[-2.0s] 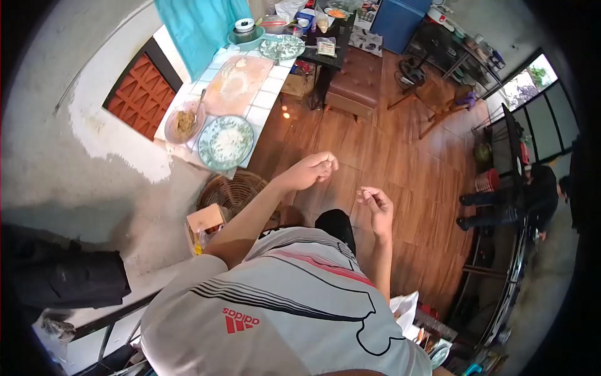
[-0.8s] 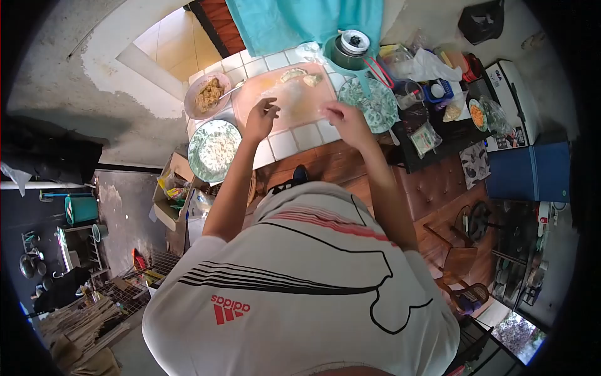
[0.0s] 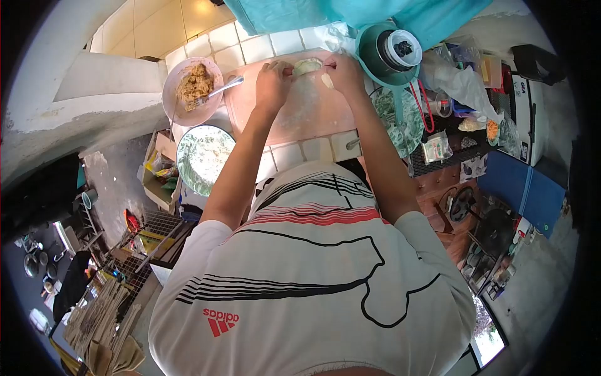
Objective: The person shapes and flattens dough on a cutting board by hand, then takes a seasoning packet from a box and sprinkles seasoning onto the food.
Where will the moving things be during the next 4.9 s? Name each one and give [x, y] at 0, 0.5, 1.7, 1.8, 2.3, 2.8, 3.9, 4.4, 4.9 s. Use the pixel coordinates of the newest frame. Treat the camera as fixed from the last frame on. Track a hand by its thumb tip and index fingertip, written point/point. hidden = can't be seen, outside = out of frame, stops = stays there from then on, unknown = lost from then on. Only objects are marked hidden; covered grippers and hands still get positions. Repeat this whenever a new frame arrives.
pale dough piece: [327, 81] hidden [332, 90] [332, 95] [325, 115] [316, 121] [327, 119] [332, 119] [352, 150]
left hand: [292, 77]/[291, 70] [304, 73]/[297, 60] [322, 79]/[332, 85] [325, 84]/[336, 87] [325, 107]/[330, 102] [317, 120]/[320, 111] [324, 124]/[328, 118] [345, 125]/[337, 103] [360, 158]/[363, 151]
right hand: [326, 65]/[326, 65] [321, 66]/[326, 62] [334, 97]/[333, 84] [331, 105]/[330, 88] [334, 123]/[330, 108] [326, 131]/[325, 118] [331, 128]/[330, 112] [374, 133]/[371, 109] [362, 151]/[356, 145]

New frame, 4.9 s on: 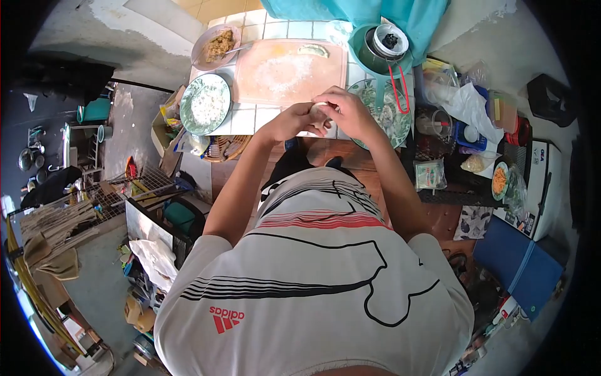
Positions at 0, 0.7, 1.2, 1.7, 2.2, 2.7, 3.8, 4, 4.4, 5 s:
pale dough piece: [318, 112] [256, 80] [235, 96] [263, 106] [319, 110] [301, 97] [335, 87] [341, 82] [351, 82] [322, 89]
small dough lump: hidden hidden hidden hidden hidden hidden [293, 70] [302, 68] [320, 67] [330, 77]
left hand: [321, 116]/[329, 116] [258, 88]/[250, 57] [237, 101]/[248, 100] [263, 103]/[281, 106] [326, 105]/[319, 121] [303, 91]/[303, 107] [286, 69]/[292, 62] [324, 79]/[324, 53] [325, 73]/[321, 64] [292, 91]/[301, 99]
right hand: [323, 108]/[318, 101] [258, 80]/[253, 67] [239, 94]/[238, 84] [266, 117]/[263, 98] [327, 117]/[320, 100] [305, 99]/[295, 81] [332, 96]/[334, 83] [340, 94]/[346, 77] [351, 93]/[352, 76] [323, 92]/[322, 85]

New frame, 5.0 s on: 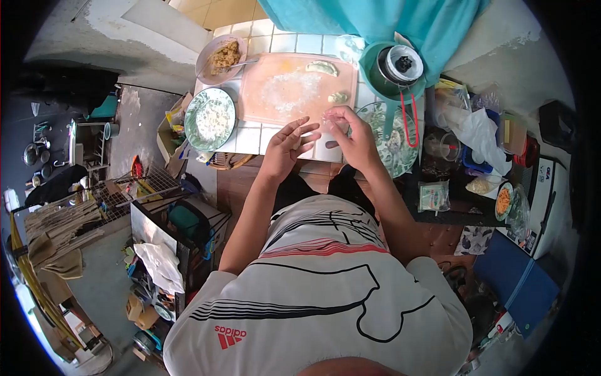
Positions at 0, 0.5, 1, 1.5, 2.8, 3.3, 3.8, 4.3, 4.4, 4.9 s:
pale dough piece: [329, 119] [222, 126] [171, 129] [172, 121] [284, 93] [287, 93] [285, 92] [284, 91] [286, 93] [277, 87]
left hand: [298, 120]/[307, 128] [218, 124]/[229, 119] [170, 129]/[174, 125] [172, 120]/[176, 117] [285, 90]/[288, 89] [284, 89]/[282, 83] [267, 97]/[267, 93] [282, 87]/[289, 87] [282, 91]/[287, 89] [268, 81]/[279, 81]
right hand: [330, 124]/[329, 115] [255, 125]/[255, 119] [210, 127]/[208, 119] [259, 93]/[258, 90] [287, 93]/[293, 85] [292, 90]/[297, 86] [271, 67]/[271, 63] [286, 56]/[284, 58] [289, 53]/[284, 58] [283, 78]/[283, 78]

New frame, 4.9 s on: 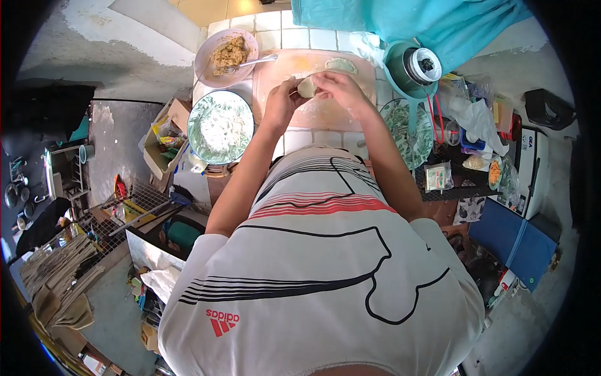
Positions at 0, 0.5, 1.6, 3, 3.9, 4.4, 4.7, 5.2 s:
pale dough piece: [307, 87] [311, 90] [309, 89] [311, 95] [313, 89] [312, 89] [313, 90] [316, 95]
left hand: [297, 82]/[307, 81] [302, 91]/[298, 84] [306, 112]/[308, 83] [308, 89]/[307, 91] stops
right hand: [315, 78]/[310, 78] [320, 90]/[321, 87] [315, 114]/[316, 85] [313, 91]/[317, 91] [312, 96]/[312, 90] [313, 92]/[313, 91] stops

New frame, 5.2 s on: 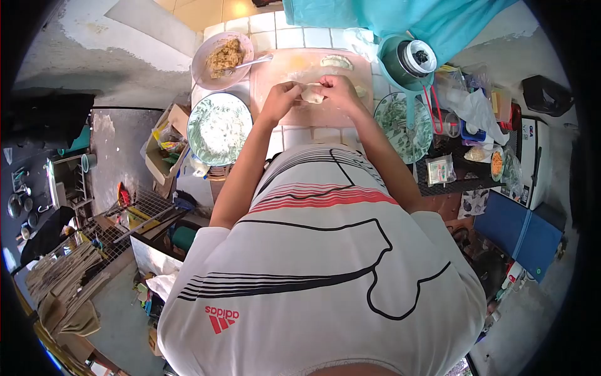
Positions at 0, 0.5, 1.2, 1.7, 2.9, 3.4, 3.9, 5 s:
left hand: [304, 87]/[305, 89] [304, 91]/[303, 94] [303, 92]/[305, 92] [308, 94]/[305, 93] [309, 120]/[307, 93] [296, 114]/[302, 98] [303, 97]/[297, 87] [302, 94]/[303, 93]
right hand: [313, 90]/[314, 87] [313, 86]/[314, 86] [316, 85]/[310, 88] [315, 94]/[313, 92] [320, 115]/[317, 92] [317, 101]/[312, 84] [318, 94]/[314, 81] [309, 88]/[309, 88]

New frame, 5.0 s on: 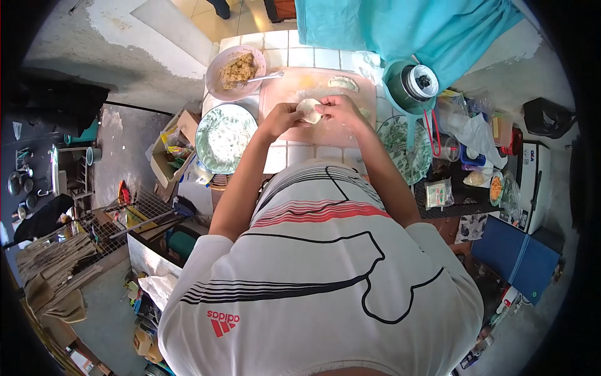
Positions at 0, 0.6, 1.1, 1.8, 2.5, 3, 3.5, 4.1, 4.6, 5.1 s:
left hand: [308, 112]/[310, 111] [305, 103]/[306, 105] [305, 107]/[306, 104] [307, 105]/[307, 104] [304, 97]/[308, 101] [307, 96]/[313, 108] [307, 103]/[302, 101] [309, 123]/[305, 96] [308, 132]/[303, 102] [295, 117]/[298, 106]
right hand: [315, 107]/[315, 107] [314, 111]/[312, 109] [319, 103]/[312, 105] [324, 100]/[319, 101] [320, 97]/[318, 99] [317, 101]/[315, 103] [327, 100]/[330, 102] [308, 96]/[314, 92] [307, 98]/[316, 96] [316, 115]/[314, 106]

